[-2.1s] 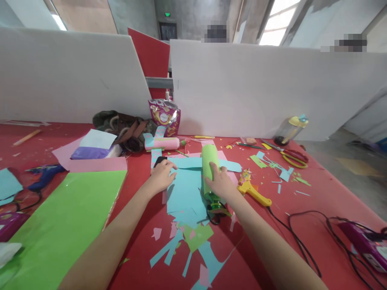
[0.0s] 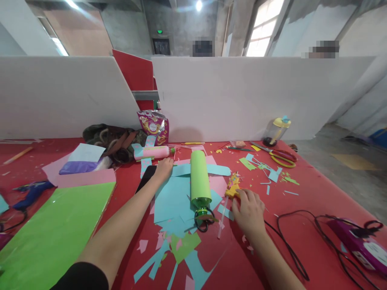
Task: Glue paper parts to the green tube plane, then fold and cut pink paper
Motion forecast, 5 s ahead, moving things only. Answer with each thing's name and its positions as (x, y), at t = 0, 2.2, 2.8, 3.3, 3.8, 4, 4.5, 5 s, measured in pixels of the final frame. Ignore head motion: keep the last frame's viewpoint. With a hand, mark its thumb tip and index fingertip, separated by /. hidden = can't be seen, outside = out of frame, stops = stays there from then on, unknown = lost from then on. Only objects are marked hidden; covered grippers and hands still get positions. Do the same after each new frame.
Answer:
yellow glue gun: (235, 191) (226, 205) (224, 207) (222, 208) (225, 207) (228, 203) stops
left hand: (177, 165)/(176, 160) (192, 189)/(191, 187) (191, 191)/(190, 182) stops
right hand: (236, 199)/(235, 193) (218, 211)/(220, 215) (216, 211)/(223, 219) (216, 212)/(222, 218) (217, 211)/(222, 216) (219, 209)/(223, 214) stops

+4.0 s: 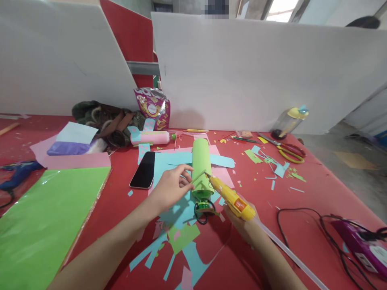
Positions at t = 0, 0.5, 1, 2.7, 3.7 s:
yellow glue gun: (233, 198) (233, 198) (234, 199) (231, 202) (241, 189)
right hand: (223, 204)/(226, 209) (224, 203)/(226, 209) (225, 203)/(227, 210) (223, 207)/(227, 210) (240, 189)/(240, 186)

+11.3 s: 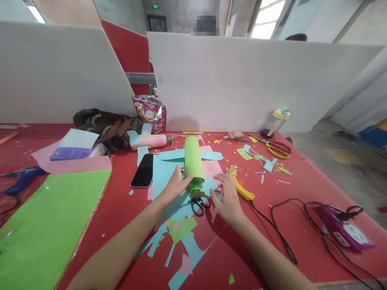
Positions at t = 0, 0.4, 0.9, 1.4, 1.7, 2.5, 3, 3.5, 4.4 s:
green tube plane with blue wings: (193, 160) (192, 159) (191, 157) (192, 156) (192, 156) (195, 150) stops
left hand: (193, 173)/(185, 167) (188, 175)/(193, 167) (192, 173)/(193, 163) (188, 175)/(190, 164) (188, 172)/(196, 167) (190, 165)/(193, 156) (189, 166)/(190, 160) (179, 230)/(178, 218) (172, 226)/(172, 230)
right hand: (214, 188)/(213, 179) (212, 192)/(208, 187) (214, 193)/(210, 190) (204, 192)/(199, 180) (197, 186)/(192, 181) (197, 180)/(196, 175) (196, 185)/(195, 173) (189, 222)/(189, 218) (190, 222)/(190, 223)

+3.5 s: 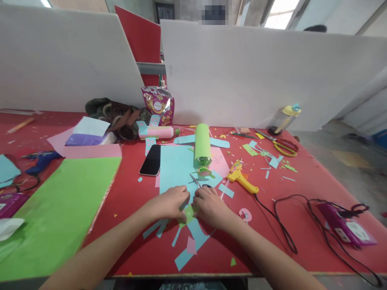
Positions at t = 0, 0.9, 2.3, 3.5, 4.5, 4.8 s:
green paper scrap: (188, 213) (187, 216) (190, 200) (193, 208) (246, 164) (264, 152)
left hand: (186, 216)/(185, 205) (179, 212)/(179, 215) (194, 200)/(184, 202) (195, 203)/(187, 205) (196, 199)/(190, 207) (194, 198)/(188, 204)
right hand: (195, 210)/(195, 206) (195, 210)/(195, 211) (194, 201)/(195, 202) (190, 207)/(192, 208) (251, 165)/(240, 162) (270, 150)/(262, 150)

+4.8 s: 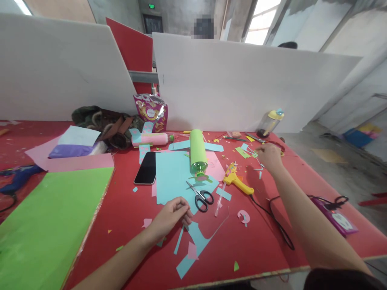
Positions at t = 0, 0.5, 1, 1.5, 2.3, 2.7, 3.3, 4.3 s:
yellow glue gun: (237, 181) (234, 176) (239, 173) (244, 171) stops
green paper scrap: (256, 154) (254, 162) stops
cut light blue paper sheet: (172, 176) (172, 176) (172, 176) (172, 176) (177, 175) (179, 170) (178, 173) (175, 173)
black-handled scissors: (200, 197) (200, 197) (200, 197) (200, 197) (205, 189) stops
left hand: (193, 204)/(188, 210) (194, 227)/(199, 213) (194, 235)/(197, 202) (184, 208)/(188, 193) (171, 188)/(168, 178) (172, 187)/(173, 174) (160, 182)/(167, 175) (167, 191)/(173, 182)
right hand: (260, 151)/(254, 152) (237, 177)/(235, 174) (247, 179)/(246, 178) (222, 196)/(217, 191) (202, 221)/(195, 206) (187, 239)/(181, 217) (192, 201)/(189, 185) (210, 187)/(201, 183)

